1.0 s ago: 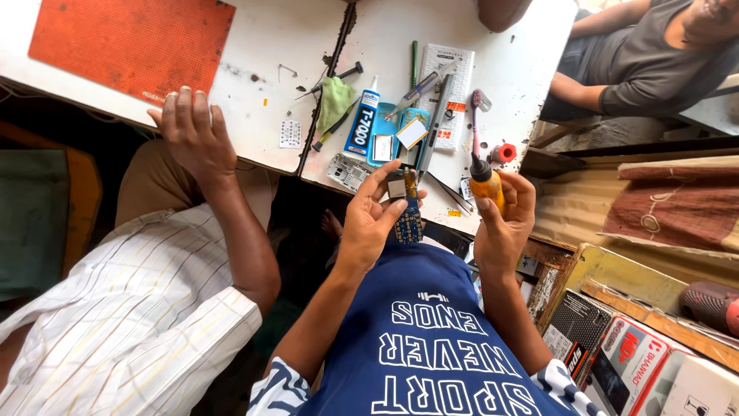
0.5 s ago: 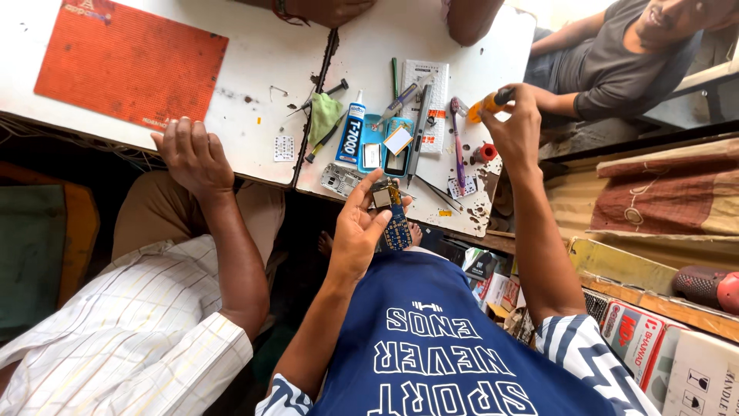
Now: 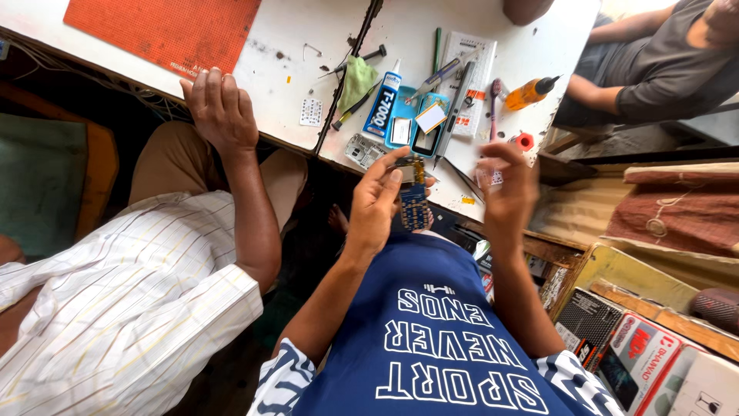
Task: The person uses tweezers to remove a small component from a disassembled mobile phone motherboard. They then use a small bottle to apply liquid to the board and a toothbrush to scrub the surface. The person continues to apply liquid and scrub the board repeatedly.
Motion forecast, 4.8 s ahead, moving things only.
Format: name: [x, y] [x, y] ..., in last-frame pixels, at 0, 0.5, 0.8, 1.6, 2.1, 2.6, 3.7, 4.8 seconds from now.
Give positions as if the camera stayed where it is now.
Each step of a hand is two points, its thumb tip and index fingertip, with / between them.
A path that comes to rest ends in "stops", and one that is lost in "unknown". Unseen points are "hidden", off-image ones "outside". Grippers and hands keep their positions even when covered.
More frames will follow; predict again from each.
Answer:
blue phone motherboard: [412, 194] [430, 204] [429, 206] [430, 203] [440, 208] [460, 206] [429, 176] [435, 196]
small orange bottle with black nozzle: [530, 92] [530, 92] [530, 92] [530, 92] [530, 92] [530, 92] [515, 90] [503, 224]
left hand: [396, 173]/[408, 152] [420, 188]/[434, 171] [414, 188]/[426, 167] [419, 198]/[428, 160] [434, 227]/[439, 161] [441, 221]/[436, 170] [416, 186]/[412, 163] [427, 204]/[417, 180]
right hand: [475, 169]/[494, 142] [422, 195]/[438, 170] [417, 199]/[429, 165] [459, 186]/[451, 164] [494, 201]/[494, 190] [472, 207]/[487, 187] [509, 108]/[538, 76] [482, 233]/[517, 213]

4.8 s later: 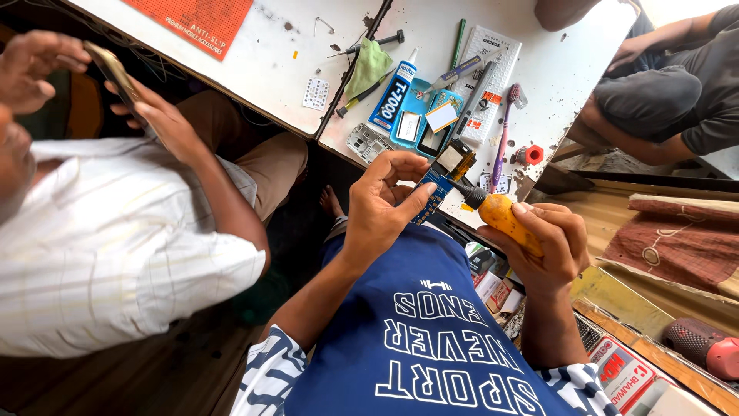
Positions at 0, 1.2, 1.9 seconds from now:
blue phone motherboard: [440, 181] [436, 188] [364, 215]
small orange bottle with black nozzle: [505, 217] [534, 210] [464, 172]
left hand: [431, 188]/[425, 162] [423, 197]/[419, 166] [365, 215]/[363, 200]
right hand: [481, 227]/[520, 210] [513, 225]/[549, 204] [471, 180]/[486, 163]

